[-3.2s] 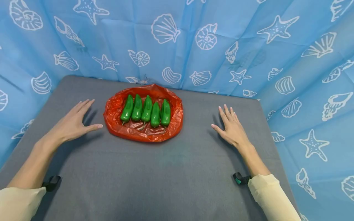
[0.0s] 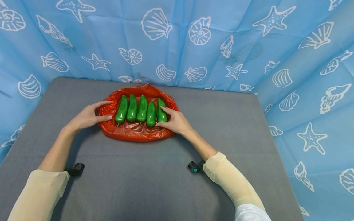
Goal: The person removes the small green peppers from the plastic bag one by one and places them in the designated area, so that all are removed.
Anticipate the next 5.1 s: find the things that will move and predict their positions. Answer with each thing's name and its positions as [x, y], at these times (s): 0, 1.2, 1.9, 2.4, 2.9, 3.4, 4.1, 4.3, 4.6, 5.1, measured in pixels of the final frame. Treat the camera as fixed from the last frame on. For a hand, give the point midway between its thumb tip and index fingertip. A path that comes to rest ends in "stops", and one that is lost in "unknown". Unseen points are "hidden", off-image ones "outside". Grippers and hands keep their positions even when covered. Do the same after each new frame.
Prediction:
small green pepper: [161, 111] [163, 106] [165, 100] [174, 99] [182, 99] [189, 99] [193, 98] stops
right hand: [162, 115] [164, 109] [167, 104] [176, 103] [183, 102] [191, 102] [196, 101] stops

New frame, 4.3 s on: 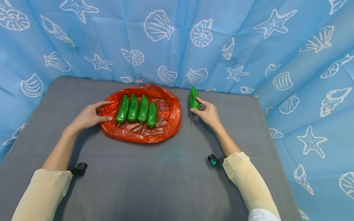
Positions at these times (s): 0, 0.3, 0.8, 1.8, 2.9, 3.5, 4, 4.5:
right hand: [197, 103] [197, 103] [196, 103] [199, 101] [184, 99] [173, 103] [165, 108] [158, 111]

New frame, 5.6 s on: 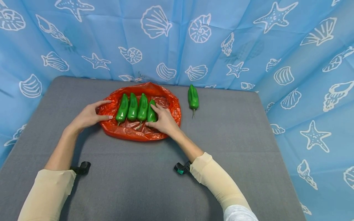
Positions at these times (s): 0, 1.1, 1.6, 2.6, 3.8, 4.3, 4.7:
small green pepper without stem: [152, 112] [154, 110] [159, 106] [174, 101] [197, 97] [203, 97] [207, 97]
right hand: [152, 113] [155, 110] [161, 106] [175, 101] [199, 96] [205, 97] [208, 97]

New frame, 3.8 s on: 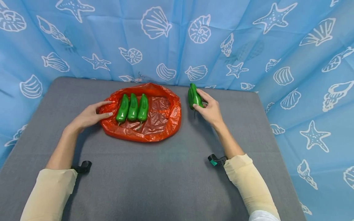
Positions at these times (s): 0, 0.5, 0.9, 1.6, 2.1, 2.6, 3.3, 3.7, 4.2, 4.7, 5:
small green pepper without stem: [197, 98] [203, 97] [207, 98] stops
right hand: [199, 97] [205, 97] [208, 97] [210, 97] [210, 99] [210, 100] [209, 100] [209, 98] [203, 97] [192, 98] [185, 99]

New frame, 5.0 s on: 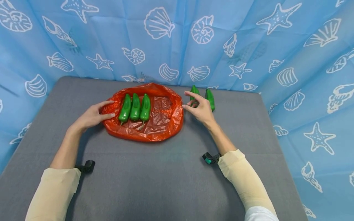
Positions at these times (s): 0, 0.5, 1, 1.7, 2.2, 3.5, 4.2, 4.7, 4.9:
small green pepper: [145, 107] [145, 107] [145, 107] [145, 107] [145, 107] [145, 106] [151, 103] [157, 99] [161, 98]
right hand: [187, 99] [175, 102] [166, 104] [157, 106] [152, 108] [147, 110] [153, 106] [160, 102] [164, 101]

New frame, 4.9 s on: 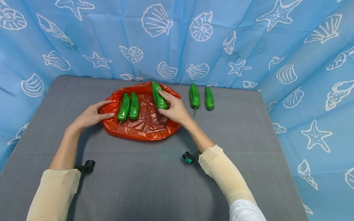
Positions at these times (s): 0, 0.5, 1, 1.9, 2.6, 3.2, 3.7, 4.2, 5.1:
small green pepper: [159, 96] [171, 92] [182, 90] [204, 91] [215, 93] [221, 96] stops
right hand: [162, 100] [174, 95] [186, 93] [208, 94] [220, 96] [226, 98] stops

